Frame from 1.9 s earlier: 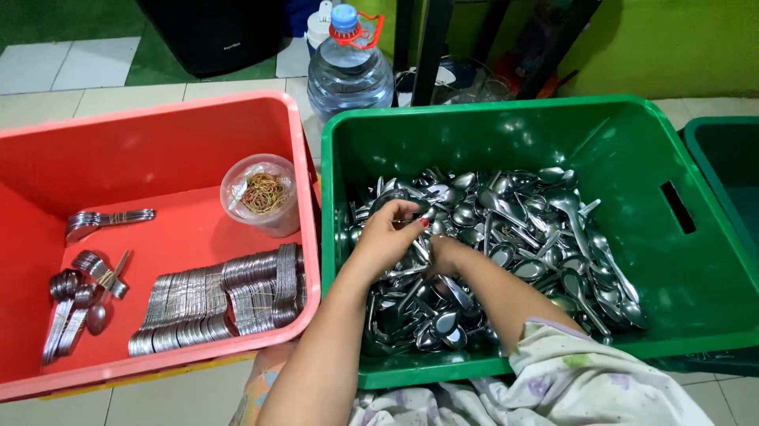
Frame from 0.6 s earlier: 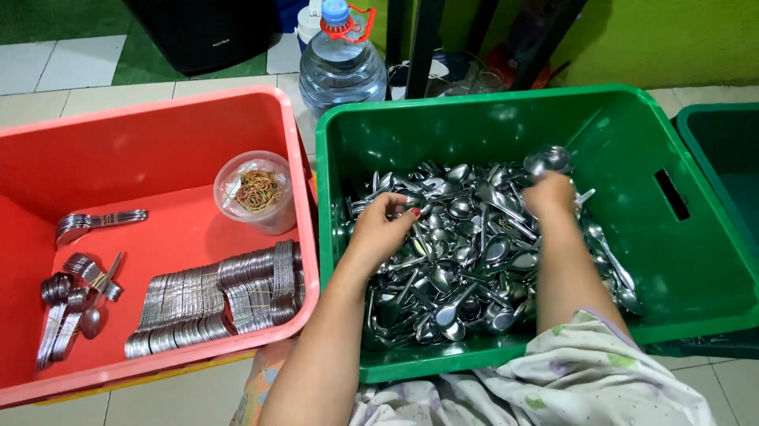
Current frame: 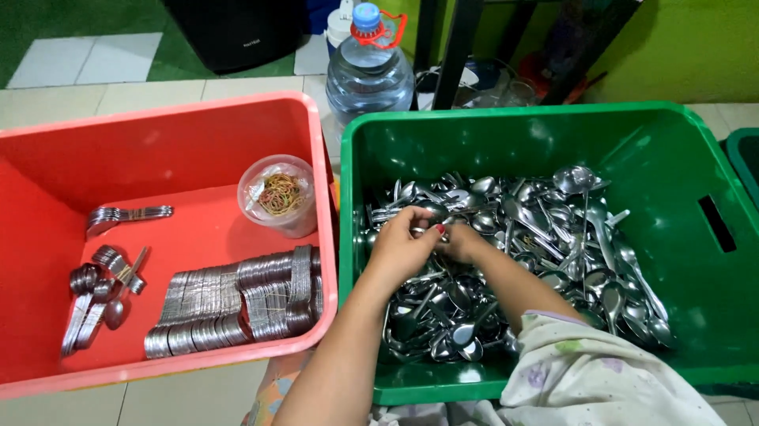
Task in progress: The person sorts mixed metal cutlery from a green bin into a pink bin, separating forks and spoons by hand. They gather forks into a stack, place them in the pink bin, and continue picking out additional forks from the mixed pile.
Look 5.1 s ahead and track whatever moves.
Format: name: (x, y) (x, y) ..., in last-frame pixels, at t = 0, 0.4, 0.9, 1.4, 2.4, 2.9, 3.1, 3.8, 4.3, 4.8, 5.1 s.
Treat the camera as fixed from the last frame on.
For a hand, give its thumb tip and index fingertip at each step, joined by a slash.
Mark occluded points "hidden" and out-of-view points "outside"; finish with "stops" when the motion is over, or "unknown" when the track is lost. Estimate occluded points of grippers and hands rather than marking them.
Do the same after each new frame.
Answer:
stack of metal spoons: hidden (443, 189) (420, 183) (428, 181) (421, 188) (424, 201) (402, 187) (417, 190) (423, 188) (433, 192) (419, 185)
left hand: (438, 233)/(431, 221) (445, 244)/(414, 218) (428, 219)/(434, 224) (431, 217)/(436, 221) (428, 225)/(430, 228) (425, 217)/(436, 227) (414, 208)/(424, 215) (424, 214)/(434, 217) (428, 214)/(441, 211) (431, 215)/(443, 210) (423, 207)/(438, 211)
right hand: (436, 248)/(442, 239) (443, 181)/(436, 171) (438, 209)/(440, 188) (425, 227)/(423, 209) (454, 255)/(443, 244) (436, 247)/(423, 248) (439, 235)/(435, 229) (440, 261)/(447, 265) (479, 199)/(474, 170) (467, 185)/(446, 189) (428, 269)/(430, 261)

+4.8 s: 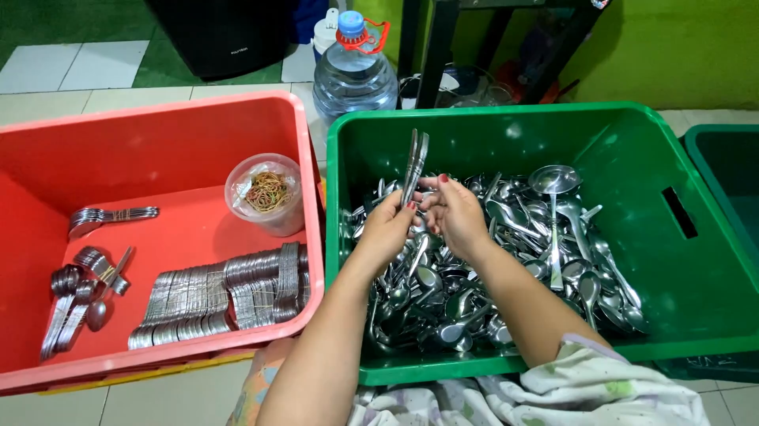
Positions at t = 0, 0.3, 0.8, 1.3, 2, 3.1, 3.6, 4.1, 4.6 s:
stack of metal spoons: (412, 182) (398, 176) (401, 177) (397, 179) (414, 192) (392, 188) (399, 196) (426, 209) (438, 200)
left hand: (410, 204)/(421, 200) (402, 197)/(417, 201) (406, 203)/(418, 203) (402, 204)/(415, 204) (416, 213)/(425, 217) (399, 210)/(409, 211) (404, 218)/(415, 222) (428, 233)/(437, 237) (436, 229)/(439, 237)
right hand: (442, 176)/(424, 181) (410, 261)/(413, 254) (409, 274)/(409, 271) (429, 234)/(429, 231) (430, 205)/(422, 193) (459, 233)/(453, 233) (447, 195)/(435, 185) (439, 192)/(436, 186) (444, 190)/(441, 185)

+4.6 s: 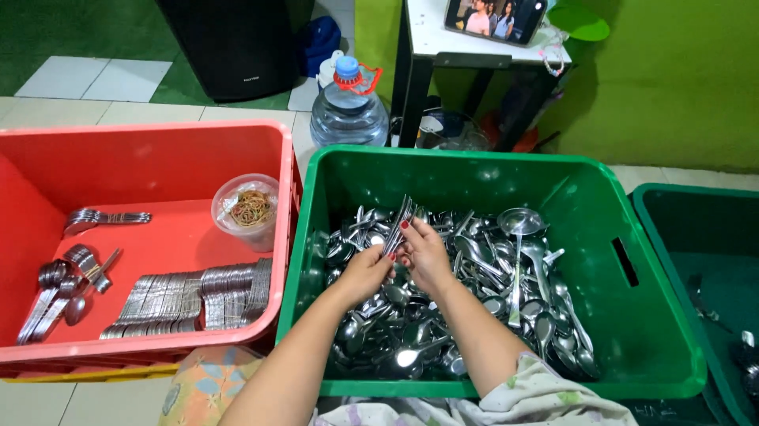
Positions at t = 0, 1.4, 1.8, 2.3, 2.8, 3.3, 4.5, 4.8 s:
stack of metal spoons: (396, 234) (370, 190) (372, 191) (410, 207) (415, 215) (394, 195) (371, 190) (373, 192)
left hand: (390, 261)/(394, 269) (374, 205)/(383, 213) (375, 207)/(386, 216) (408, 228)/(413, 240) (411, 229)/(419, 235) (392, 208)/(402, 211) (376, 205)/(384, 206) (380, 207)/(387, 209)
right hand: (403, 225)/(403, 221) (438, 255)/(432, 253) (458, 207)/(449, 208) (456, 197)/(443, 198) (444, 201)/(440, 193) (423, 221)/(421, 215) (428, 281)/(429, 279) (416, 234)/(418, 223)

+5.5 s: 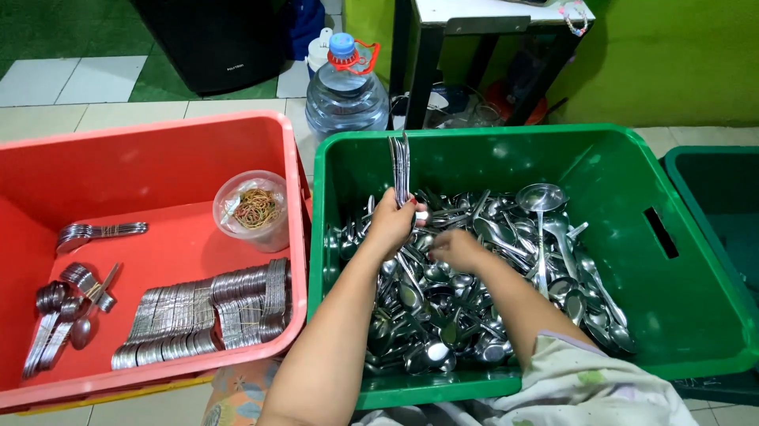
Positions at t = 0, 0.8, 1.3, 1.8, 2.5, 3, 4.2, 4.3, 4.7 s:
stack of metal spoons: (402, 183) (401, 188) (426, 199) (429, 193) (392, 187) (386, 183) (415, 193) (422, 192) (404, 191)
left hand: (414, 202)/(415, 201) (418, 208)/(415, 205) (436, 223)/(436, 216) (434, 213)/(436, 212) (413, 193)/(406, 185) (407, 187)/(398, 182) (430, 218)/(428, 201) (430, 220)/(433, 202) (421, 205)/(415, 197)
right hand: (434, 258)/(434, 250) (445, 220)/(436, 215) (435, 201)/(437, 194) (430, 201)/(432, 194) (454, 250)/(450, 231) (443, 264)/(451, 229) (441, 177)/(429, 205) (443, 178)/(431, 204) (419, 223)/(416, 218)

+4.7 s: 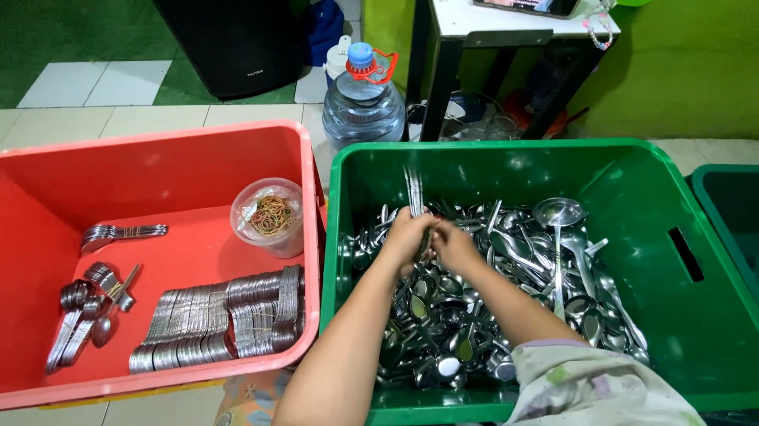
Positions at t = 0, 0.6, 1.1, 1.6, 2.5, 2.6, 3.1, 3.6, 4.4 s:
stack of metal spoons: (416, 207) (409, 201) (414, 198) (427, 201) (410, 193) (410, 192) (410, 193) (412, 194) (449, 211)
left hand: (434, 222)/(428, 213) (426, 211)/(417, 194) (434, 220)/(422, 192) (440, 220)/(435, 195) (426, 205)/(418, 187) (427, 205)/(419, 187) (427, 207)/(418, 190) (435, 219)/(420, 190) (466, 249)/(456, 213)
right hand: (431, 239)/(428, 234) (447, 280)/(447, 278) (477, 214)/(468, 198) (447, 209)/(440, 226) (438, 272)/(435, 255) (443, 267)/(434, 257) (462, 236)/(454, 239) (473, 215)/(473, 205) (466, 221)/(459, 210)

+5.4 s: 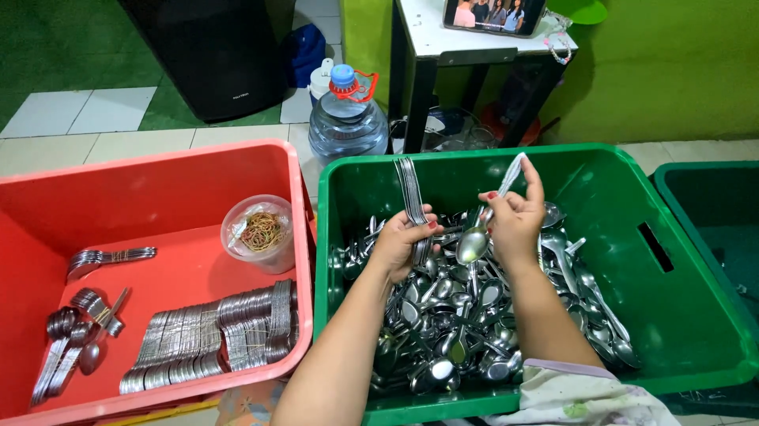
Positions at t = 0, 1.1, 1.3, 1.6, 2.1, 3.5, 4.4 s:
stack of metal spoons: (414, 207) (413, 206) (408, 205) (406, 204) (406, 204) (423, 209) (441, 226)
single metal spoon: hidden hidden hidden hidden (483, 216) (467, 230) (473, 243)
left hand: (437, 225)/(428, 207) (431, 226)/(425, 213) (428, 221)/(420, 209) (428, 220)/(418, 207) (432, 229)/(418, 209) (443, 233)/(434, 218) (460, 264)/(455, 226)
right hand: (495, 195)/(525, 159) (459, 223)/(459, 220) (473, 251)/(472, 248) (472, 279)/(468, 275) (479, 225)/(486, 217) (464, 194)/(462, 226) (479, 187)/(471, 207)

